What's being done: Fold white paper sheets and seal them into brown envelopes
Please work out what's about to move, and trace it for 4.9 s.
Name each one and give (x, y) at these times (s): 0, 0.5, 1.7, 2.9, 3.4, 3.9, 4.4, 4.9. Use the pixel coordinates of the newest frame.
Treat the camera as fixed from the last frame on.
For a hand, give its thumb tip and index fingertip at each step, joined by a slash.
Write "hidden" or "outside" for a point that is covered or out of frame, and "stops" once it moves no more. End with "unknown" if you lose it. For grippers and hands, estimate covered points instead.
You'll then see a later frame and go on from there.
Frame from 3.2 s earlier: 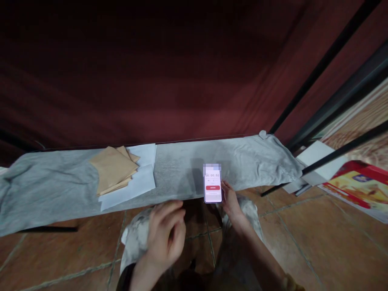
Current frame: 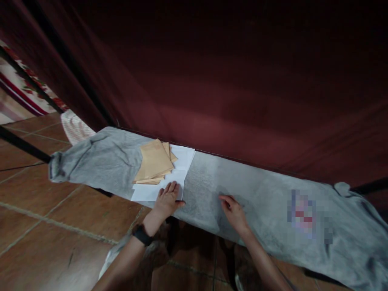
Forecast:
white paper sheet: (176, 174) (174, 175) (214, 187) stops
left hand: (179, 202)/(179, 187) (170, 184)/(170, 184) (212, 195)/(211, 184) (217, 198)/(222, 187) (211, 190)/(208, 177) (216, 183)/(217, 174) (214, 179)/(212, 169) (208, 179)/(205, 169)
right hand: (224, 203)/(218, 199) (221, 203)/(214, 201) (233, 194)/(231, 186) (219, 192)/(218, 182) (222, 193)/(227, 182) (223, 181)/(224, 174) (220, 178)/(222, 170) (230, 181)/(234, 173)

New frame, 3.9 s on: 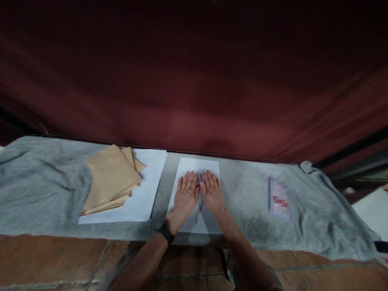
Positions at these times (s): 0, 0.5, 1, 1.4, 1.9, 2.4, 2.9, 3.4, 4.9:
left hand: (195, 188)/(196, 176) (192, 183)/(189, 171) (186, 185)/(181, 174) (193, 195)/(192, 180) (192, 201)/(188, 186) (188, 195)/(183, 181) (197, 182)/(198, 172) (182, 175)/(175, 166) (200, 171)/(201, 162)
right hand: (203, 184)/(203, 174) (200, 181)/(201, 170) (210, 182)/(214, 172) (205, 191)/(206, 178) (202, 201)/(207, 187) (212, 196)/(217, 184) (199, 180)/(199, 172) (206, 177)/(210, 169) (202, 171)/(202, 164)

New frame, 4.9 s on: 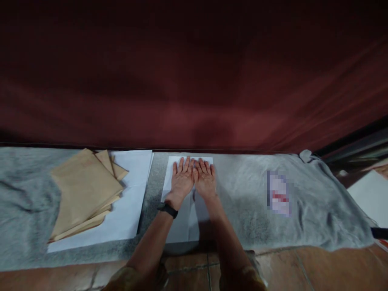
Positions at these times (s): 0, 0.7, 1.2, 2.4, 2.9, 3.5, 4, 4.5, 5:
left hand: (193, 171)/(194, 161) (188, 171)/(183, 159) (194, 178)/(192, 165) (197, 200)/(199, 185) (197, 203)/(201, 189) (190, 209)/(192, 192) (174, 203)/(167, 188) (196, 200)/(195, 184) (198, 200)/(196, 185)
right hand: (196, 171)/(196, 162) (200, 170)/(204, 160) (196, 179)/(197, 168) (200, 200)/(200, 184) (204, 198)/(204, 183) (193, 213)/(192, 195) (209, 201)/(212, 186) (193, 186)/(191, 177) (218, 166)/(216, 158)

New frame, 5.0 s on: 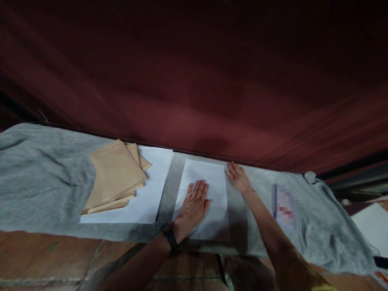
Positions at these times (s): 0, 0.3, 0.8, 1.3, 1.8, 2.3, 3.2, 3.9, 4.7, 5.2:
left hand: (209, 201)/(208, 186) (208, 201)/(208, 189) (209, 204)/(207, 188) (198, 210)/(198, 194) (185, 201)/(184, 190) (182, 205)/(185, 194) (179, 197)/(177, 199) (201, 195)/(205, 181) (191, 187)/(185, 175) (203, 197)/(207, 184)
right hand: (228, 173)/(226, 166) (199, 185)/(192, 179) (209, 178)/(210, 169) (216, 205)/(217, 190) (232, 206)/(221, 195) (232, 212)/(221, 200) (226, 198)/(225, 200) (201, 189)/(200, 178) (217, 189)/(224, 179) (204, 191)/(204, 181)

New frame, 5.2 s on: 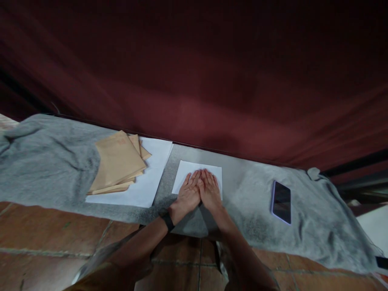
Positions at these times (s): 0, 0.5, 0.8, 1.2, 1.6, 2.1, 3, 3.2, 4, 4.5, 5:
left hand: (199, 187)/(204, 175) (193, 180)/(191, 168) (191, 179)/(188, 167) (188, 180)/(183, 167) (197, 195)/(201, 180) (194, 196)/(192, 179) (198, 180)/(201, 170) (197, 178)/(200, 168) (200, 181)/(195, 168) (200, 181)/(200, 169) (195, 181)/(195, 169)
right hand: (200, 181)/(201, 172) (206, 181)/(210, 171) (208, 182)/(215, 171) (216, 185)/(222, 174) (200, 192)/(203, 177) (204, 194)/(211, 179) (199, 177)/(201, 169) (199, 176)/(202, 167) (212, 179)/(220, 169) (207, 187)/(209, 174) (205, 188)/(209, 176)

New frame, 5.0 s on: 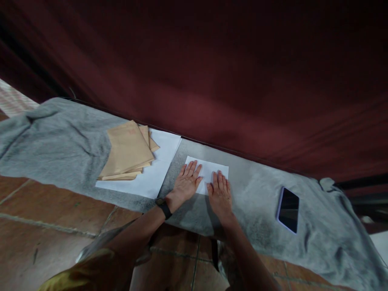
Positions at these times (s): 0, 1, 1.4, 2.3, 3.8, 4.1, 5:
left hand: (200, 178)/(201, 166) (205, 194)/(210, 180) (206, 195)/(209, 182) (201, 179)/(200, 167) (197, 173)/(193, 161) (197, 173)/(193, 160) (197, 186)/(200, 174)
right hand: (210, 185)/(214, 174) (210, 189)/(209, 176) (210, 188)/(209, 177) (215, 181)/(219, 171) (216, 179)/(225, 169) (218, 180)/(226, 170) (211, 185)/(214, 173)

